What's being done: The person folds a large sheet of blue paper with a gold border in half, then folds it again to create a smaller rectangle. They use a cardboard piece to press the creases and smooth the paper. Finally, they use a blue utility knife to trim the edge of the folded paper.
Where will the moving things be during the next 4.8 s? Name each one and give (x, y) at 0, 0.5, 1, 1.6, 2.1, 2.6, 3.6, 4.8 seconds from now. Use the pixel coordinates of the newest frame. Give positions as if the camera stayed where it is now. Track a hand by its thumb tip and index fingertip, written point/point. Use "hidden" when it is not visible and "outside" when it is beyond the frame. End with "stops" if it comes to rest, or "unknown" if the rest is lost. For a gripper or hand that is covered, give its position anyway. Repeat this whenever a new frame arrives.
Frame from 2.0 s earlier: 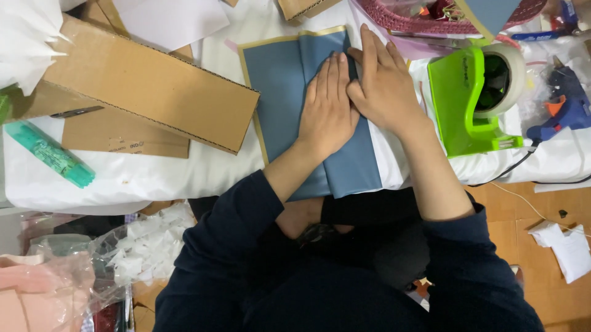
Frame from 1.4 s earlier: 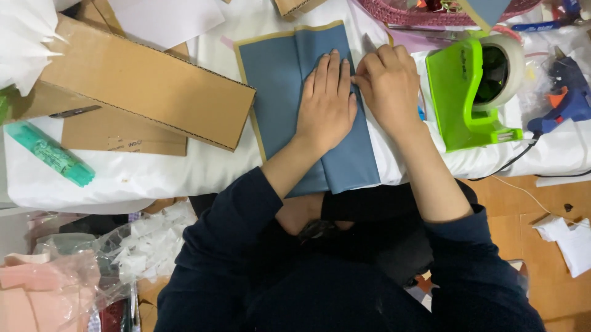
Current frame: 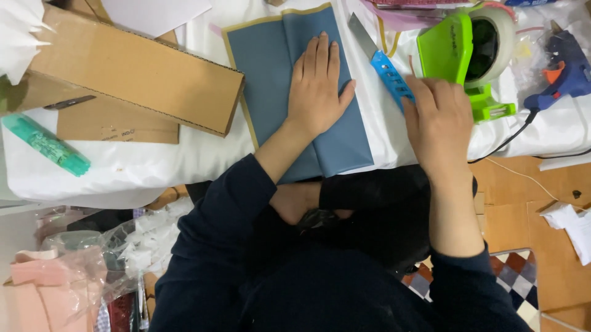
blue utility knife: (392, 77) (412, 152) (355, 227) (376, 199) (370, 190) (368, 191) (367, 191) (381, 186)
left hand: (354, 78)/(335, 43) (352, 79)/(333, 45) (353, 79)/(333, 46) (354, 80)/(334, 44) (351, 78)/(333, 48) (352, 82)/(343, 64) (359, 98)/(343, 72) (364, 102)/(344, 70)
right hand: (407, 96)/(410, 77) (402, 163)/(418, 138) (354, 245)/(351, 209) (367, 213)/(386, 177) (364, 197)/(368, 159) (363, 197)/(365, 160) (364, 196)/(366, 161) (370, 194)/(399, 160)

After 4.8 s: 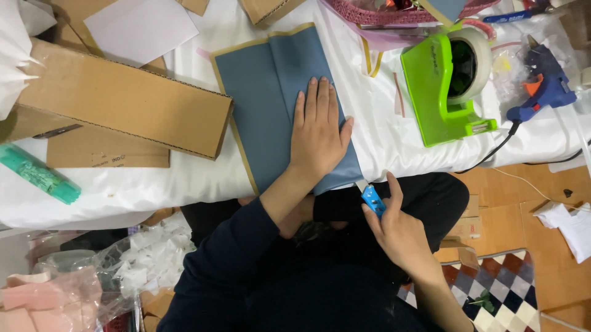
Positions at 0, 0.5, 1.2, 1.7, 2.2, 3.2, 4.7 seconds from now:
blue utility knife: (373, 201) (370, 194) (368, 174) (374, 186) (364, 168) (364, 138) (351, 103)
left hand: (353, 119)/(332, 88) (353, 120)/(332, 88) (353, 119)/(332, 87) (350, 118)/(330, 86) (345, 116)/(331, 87) (354, 117)/(330, 85) (368, 119)/(331, 81)
right hand: (363, 209)/(390, 175) (359, 201)/(389, 169) (359, 182)/(386, 148) (378, 212)/(374, 178) (368, 191)/(366, 162) (373, 160)/(364, 138) (362, 129)/(363, 119)

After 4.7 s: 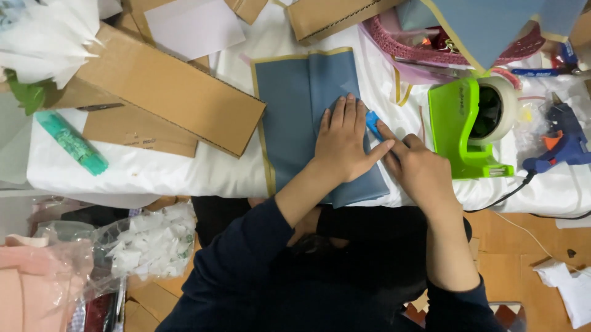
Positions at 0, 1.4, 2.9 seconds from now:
blue utility knife: (376, 128) (370, 123) (370, 86)
left hand: (390, 146)/(360, 105) (349, 96)/(355, 66) (370, 100)/(353, 66)
right hand: (382, 154)/(385, 145) (375, 145)/(375, 119) (376, 109)/(376, 86)

